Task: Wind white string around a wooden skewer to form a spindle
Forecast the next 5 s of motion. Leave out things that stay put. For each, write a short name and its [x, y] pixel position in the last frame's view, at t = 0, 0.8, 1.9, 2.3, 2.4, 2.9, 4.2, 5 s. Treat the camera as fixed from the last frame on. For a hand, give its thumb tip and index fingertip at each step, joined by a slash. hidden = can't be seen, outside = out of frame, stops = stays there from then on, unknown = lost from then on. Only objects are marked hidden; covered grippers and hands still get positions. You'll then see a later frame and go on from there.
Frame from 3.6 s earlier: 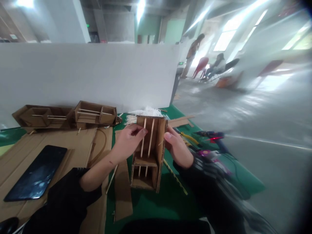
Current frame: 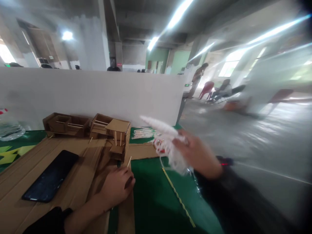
white string spindle on a wooden skewer: [161, 127] [149, 152] [151, 151] [153, 152] [155, 154] [159, 161] [157, 157] [140, 174]
tangled bundle of white string: [173, 153] [157, 187] [159, 186] [165, 185] stops
left hand: [134, 179]/[134, 181] [155, 154]/[155, 157] [149, 145]/[161, 153] [152, 148]/[156, 154] [154, 150]/[158, 157] [153, 152]/[157, 157] [151, 148]/[151, 150] [160, 163]/[160, 168]
right hand: [175, 137]/[173, 136] [159, 182]/[158, 166] [161, 185]/[158, 168] [178, 192]/[176, 165] [185, 177]/[181, 157] [163, 165]/[159, 157] [157, 166]/[160, 160] [169, 161]/[161, 161]

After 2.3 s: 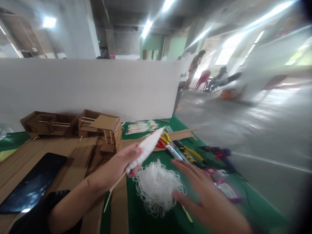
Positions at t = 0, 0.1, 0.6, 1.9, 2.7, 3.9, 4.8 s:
white string spindle on a wooden skewer: [144, 150] [146, 153] [151, 159] [150, 155] [129, 176] [139, 155] [145, 154]
left hand: [141, 147]/[148, 152] [144, 149]/[149, 155] [144, 150]/[149, 155] [142, 146]/[143, 147] [152, 162]/[152, 168] [152, 162]/[148, 154] [146, 160]/[144, 154]
right hand: [173, 191]/[170, 162] [180, 175]/[175, 155] [156, 163]/[152, 154] [150, 165]/[153, 157] [162, 159]/[154, 159] [164, 165]/[163, 166] [167, 161]/[166, 165]

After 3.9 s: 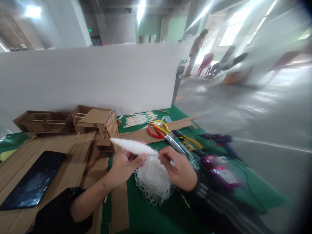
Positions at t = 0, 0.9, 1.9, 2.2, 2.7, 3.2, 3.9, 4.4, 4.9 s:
white string spindle on a wooden skewer: [135, 147] [142, 146] [158, 157] [160, 157] [162, 156] [167, 151] [165, 152] [165, 151] [159, 155]
tangled bundle of white string: [154, 179] [154, 179] [145, 177] [145, 174] [148, 176] [146, 171] [151, 173] [153, 173] [149, 178]
left hand: [147, 154]/[145, 145] [143, 151]/[141, 146] [148, 161]/[145, 157] [148, 162]/[145, 158] [145, 166]/[147, 166] [135, 157]/[140, 160] [150, 174]/[150, 177] [149, 167]/[153, 168] [152, 169]/[148, 163]
right hand: [161, 155]/[160, 157] [165, 152]/[163, 155] [153, 166]/[154, 159] [152, 167]/[154, 159] [154, 170]/[155, 162] [157, 163]/[159, 156] [157, 162]/[158, 155] [156, 160]/[158, 155] [150, 168]/[152, 159]

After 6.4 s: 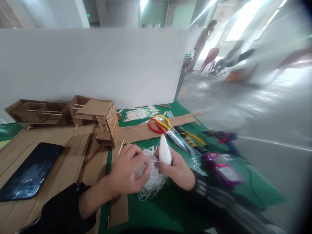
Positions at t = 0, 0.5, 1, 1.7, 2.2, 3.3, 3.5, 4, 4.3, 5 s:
white string spindle on a wooden skewer: [165, 152] [165, 151] [166, 154] [168, 154] [170, 154] [168, 151] [169, 150] [165, 153] [167, 154] [162, 161]
tangled bundle of white string: [152, 175] [153, 175] [151, 178] [151, 177] [148, 174] [153, 188] [151, 185] [154, 179] [148, 163] [146, 154]
left hand: [148, 165]/[147, 162] [145, 168]/[144, 171] [154, 167]/[150, 162] [151, 164]/[140, 169] [143, 153]/[140, 153] [156, 178]/[152, 172] [149, 158]/[146, 169] [153, 182]/[151, 158] [149, 167]/[145, 151] [151, 161]/[145, 144]
right hand: [155, 163]/[156, 156] [156, 160]/[158, 155] [156, 162]/[158, 157] [158, 163]/[159, 156] [159, 161]/[161, 156] [159, 156]/[162, 153] [160, 156]/[162, 153] [157, 158]/[160, 155] [156, 157]/[162, 156] [151, 159]/[153, 161]

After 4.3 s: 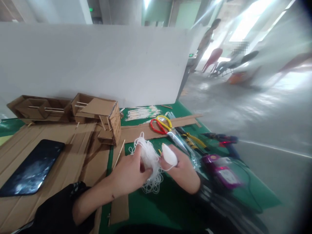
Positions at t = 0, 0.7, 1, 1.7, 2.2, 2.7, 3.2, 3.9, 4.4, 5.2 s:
white string spindle on a wooden skewer: [169, 155] [164, 162] [165, 162] [164, 162] [166, 162] [167, 161] [166, 161] [165, 161] stops
tangled bundle of white string: [150, 164] [148, 154] [149, 154] [149, 156] [148, 162] [147, 165] stops
left hand: [151, 168]/[147, 152] [153, 161]/[147, 145] [149, 158]/[148, 148] [152, 159]/[148, 146] [149, 157]/[148, 150] [145, 153]/[144, 156] [148, 158]/[145, 155] [139, 151]/[143, 152] [148, 163]/[149, 156] [144, 167]/[147, 173]
right hand: [158, 158]/[164, 158] [153, 160]/[155, 161] [153, 159]/[157, 163] [153, 162]/[156, 165] [155, 161]/[157, 162] [156, 159]/[158, 159] [155, 160]/[157, 161] [153, 161]/[157, 163] [154, 160]/[157, 164] [150, 163]/[156, 167]

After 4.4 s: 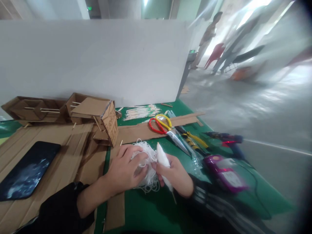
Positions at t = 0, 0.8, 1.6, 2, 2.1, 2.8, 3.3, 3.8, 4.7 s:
white string spindle on a wooden skewer: [163, 164] [162, 165] [164, 165] [163, 164] [162, 165] [163, 165] [164, 165] [163, 164] [173, 161]
left hand: [145, 165]/[146, 158] [140, 170]/[144, 175] [140, 170]/[143, 170] [147, 168]/[148, 163] [148, 166]/[147, 166] [143, 155]/[145, 155] [142, 160]/[147, 158] [147, 165]/[148, 165] [143, 162]/[141, 163]
right hand: [150, 162]/[154, 166] [147, 165]/[154, 169] [151, 164]/[156, 168] [150, 163]/[154, 168] [149, 164]/[154, 169] [150, 164]/[155, 168] [151, 164]/[156, 169] [150, 163]/[155, 168] [158, 162]/[166, 150]

